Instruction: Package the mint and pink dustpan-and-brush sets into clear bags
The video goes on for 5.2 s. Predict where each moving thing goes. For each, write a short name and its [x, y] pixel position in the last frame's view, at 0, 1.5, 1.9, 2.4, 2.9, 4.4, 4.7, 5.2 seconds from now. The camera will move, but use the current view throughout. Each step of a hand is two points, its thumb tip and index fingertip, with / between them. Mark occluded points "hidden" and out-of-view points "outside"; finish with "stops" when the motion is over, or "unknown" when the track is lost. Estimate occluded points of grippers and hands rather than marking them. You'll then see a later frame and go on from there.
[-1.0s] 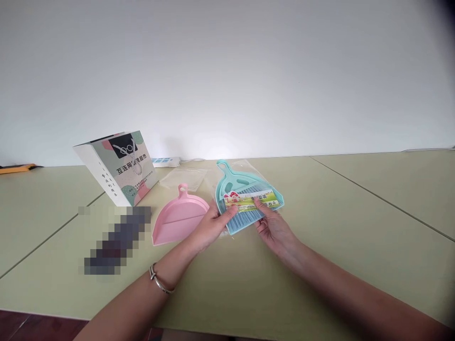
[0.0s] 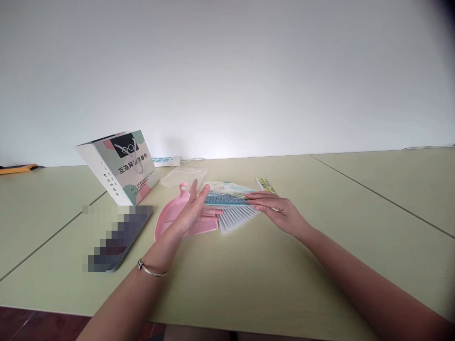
mint dustpan: [229, 194] hidden [327, 205] stops
mint hand brush: [228, 196] hidden [323, 204] stops
pink dustpan: [181, 213] [192, 213] [195, 217] [197, 193] [202, 193] [180, 180] [199, 193] [206, 214]
pink brush with white bristles: [233, 211] [233, 211] [233, 211] [236, 211] [239, 226] [240, 219] [239, 219] [235, 218]
yellow-green printed label card: [229, 190] hidden [324, 202] stops
clear plastic bag: [233, 193] hidden [338, 216] stops
left hand: [209, 188]/[199, 178] [193, 202]/[186, 190] [182, 199]/[181, 185] [175, 173]/[162, 166] [181, 175]/[174, 171] [153, 173]/[157, 179] [180, 175]/[182, 180] [209, 187]/[210, 193]

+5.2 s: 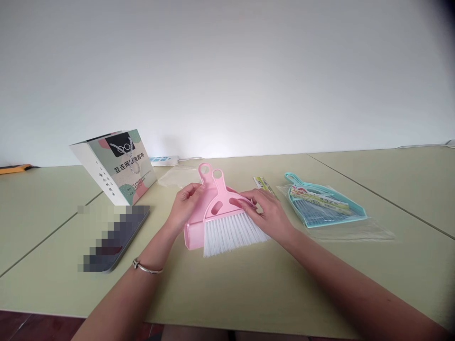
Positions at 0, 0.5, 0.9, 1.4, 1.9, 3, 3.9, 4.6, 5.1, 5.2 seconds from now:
pink dustpan: [203, 213] [219, 220] [221, 220] [226, 223] [226, 226] [224, 221] [226, 223] [229, 217] [236, 202] [240, 196]
pink brush with white bristles: [227, 215] [224, 216] [224, 216] [225, 219] [226, 220] [223, 216] [224, 218] [228, 210] [234, 198] [239, 192]
yellow-green printed label card: [264, 187] [264, 187] [264, 187] [264, 187] [264, 187] [246, 199] [247, 217] [234, 227] [244, 204] [250, 199]
left hand: [206, 186]/[207, 192] [214, 190]/[215, 198] [219, 193]/[219, 198] [218, 195]/[220, 206] [219, 197]/[217, 208] [216, 199]/[216, 204] [218, 201]/[218, 207] [225, 218]/[223, 197] [216, 193]/[212, 186] [208, 186]/[203, 183]
right hand: [239, 201]/[237, 201] [236, 201]/[235, 202] [237, 199]/[237, 201] [235, 197]/[228, 202] [233, 201]/[227, 207] [251, 211]/[262, 210] [246, 203]/[238, 204] [234, 211]/[241, 195] [240, 202]/[240, 196] [247, 197]/[248, 191]

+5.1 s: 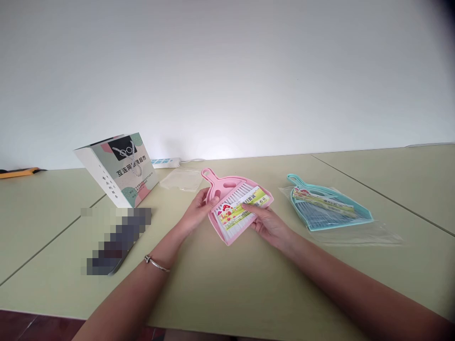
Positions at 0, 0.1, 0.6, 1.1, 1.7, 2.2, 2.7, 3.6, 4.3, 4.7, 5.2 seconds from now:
pink dustpan: [237, 205] [241, 199] [262, 188] [251, 200] [245, 204] [242, 200] [244, 197] [238, 200] [235, 205] [236, 197] [238, 193]
pink brush with white bristles: [234, 201] [239, 195] [260, 184] [248, 197] [242, 201] [240, 197] [242, 193] [236, 195] [233, 203] [234, 195] [237, 191]
yellow-green printed label card: [244, 208] [249, 203] [272, 191] [262, 199] [256, 202] [252, 203] [252, 200] [241, 206] [236, 203] [236, 197] [239, 192]
clear plastic bag: [182, 180] [182, 180] [214, 199] [208, 195] [221, 186] [230, 187] [236, 187] [236, 193] [234, 204] [236, 201] [239, 197]
left hand: [216, 196]/[213, 189] [209, 188]/[204, 186] [200, 200]/[195, 215] [206, 205]/[209, 209] [218, 202]/[220, 203] [225, 208]/[231, 210] [225, 202]/[221, 189] [227, 207]/[226, 193] [226, 217]/[229, 202] [224, 206]/[215, 199] [226, 212]/[219, 192]
right hand: [241, 205]/[240, 198] [247, 200]/[249, 193] [266, 191]/[270, 184] [261, 197]/[259, 189] [252, 202]/[249, 195] [248, 204]/[246, 197] [250, 201]/[252, 193] [253, 202]/[257, 192] [253, 208]/[251, 200] [255, 197]/[256, 196] [261, 200]/[262, 190]

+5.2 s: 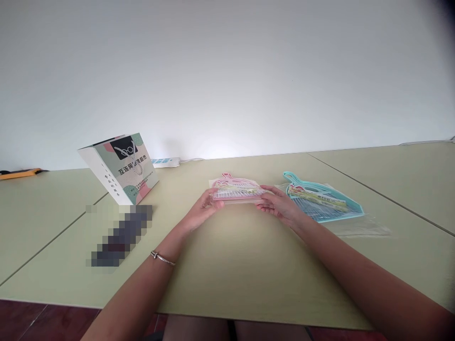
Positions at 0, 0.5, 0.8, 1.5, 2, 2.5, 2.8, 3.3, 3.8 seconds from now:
pink dustpan: [236, 189] [236, 190] [237, 179] [233, 190] [230, 202] [220, 193] [234, 192] [233, 197] [231, 197]
pink brush with white bristles: [235, 188] [234, 188] [236, 175] [232, 185] [228, 197] [217, 189] [230, 189] [230, 195] [229, 194]
yellow-green printed label card: [236, 189] [236, 191] [238, 185] [235, 194] [232, 201] [222, 191] [237, 193] [238, 197] [235, 199]
clear plastic bag: [236, 192] [234, 192] [237, 182] [233, 191] [229, 204] [228, 199] [237, 193] [234, 191] [234, 195]
left hand: [224, 207]/[218, 189] [221, 200]/[219, 208] [220, 199]/[209, 183] [223, 198]/[219, 198] [214, 191]/[200, 179] [203, 185]/[195, 193] [212, 188]/[208, 201] [201, 183]/[200, 196] [226, 201]/[215, 189]
right hand: [257, 196]/[259, 187] [252, 198]/[256, 191] [254, 197]/[256, 190] [254, 190]/[253, 192] [251, 194]/[250, 199] [242, 202]/[247, 211] [248, 194]/[246, 194] [251, 193]/[248, 192] [243, 202]/[241, 197]

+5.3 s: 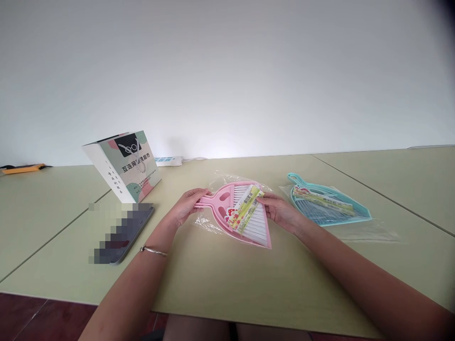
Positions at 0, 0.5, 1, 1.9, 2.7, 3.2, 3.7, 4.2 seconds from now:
pink dustpan: [240, 211] [239, 206] [242, 206] [236, 200] [239, 210] [236, 218] [195, 197] [176, 188]
pink brush with white bristles: [236, 208] [235, 204] [238, 204] [233, 197] [238, 205] [236, 210] [269, 189] [235, 201]
yellow-green printed label card: [244, 209] [245, 205] [247, 204] [243, 201] [278, 191] stops
clear plastic bag: [231, 205] [230, 199] [226, 200] [178, 177] stops
left hand: [209, 189]/[212, 195] [213, 192]/[207, 187] [217, 202]/[212, 193] [219, 190]/[220, 192] [231, 201]/[233, 181] [227, 201]/[235, 185] [177, 174]/[184, 177] [155, 173]/[152, 174]
right hand: [253, 199]/[250, 197] [254, 198]/[252, 196] [257, 197]/[254, 196] [255, 196]/[251, 194] [240, 207]/[236, 192] [235, 207]/[241, 202] [274, 176]/[268, 178] [244, 208]/[232, 211]

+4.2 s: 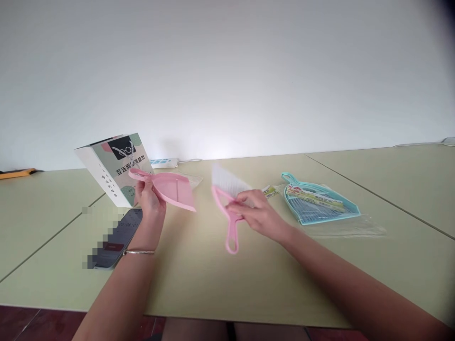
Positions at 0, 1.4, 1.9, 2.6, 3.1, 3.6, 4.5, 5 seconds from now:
mint dustpan: [318, 201] [316, 200] [303, 194] [217, 193] [224, 192] [268, 166] [234, 204] [201, 193]
mint hand brush: [314, 201] [312, 200] [299, 193] [215, 194] [225, 194] [266, 164] [230, 198] [228, 195]
pink dustpan: [171, 189] [192, 190] stops
pink brush with white bristles: [230, 202] [221, 214] stops
yellow-green printed label card: [316, 198] [304, 193] [303, 191] [217, 186] [226, 188] [268, 180] [297, 248] [297, 248]
clear plastic bag: [328, 210] [319, 209] [305, 203] [223, 198] [221, 190] [173, 184] [179, 187] [179, 187]
left hand: [149, 176]/[147, 177] [173, 215]/[186, 203] [184, 205]/[186, 186] [196, 183]/[190, 189] [200, 183]/[198, 196] [164, 184]/[152, 185] [225, 202]/[224, 189] unknown
right hand: [238, 208]/[227, 211] [299, 192]/[314, 185] [309, 181]/[322, 187] [251, 186]/[255, 187] [240, 195]/[243, 196] [282, 173]/[290, 175] [227, 207]/[226, 199] [238, 200]/[227, 199]

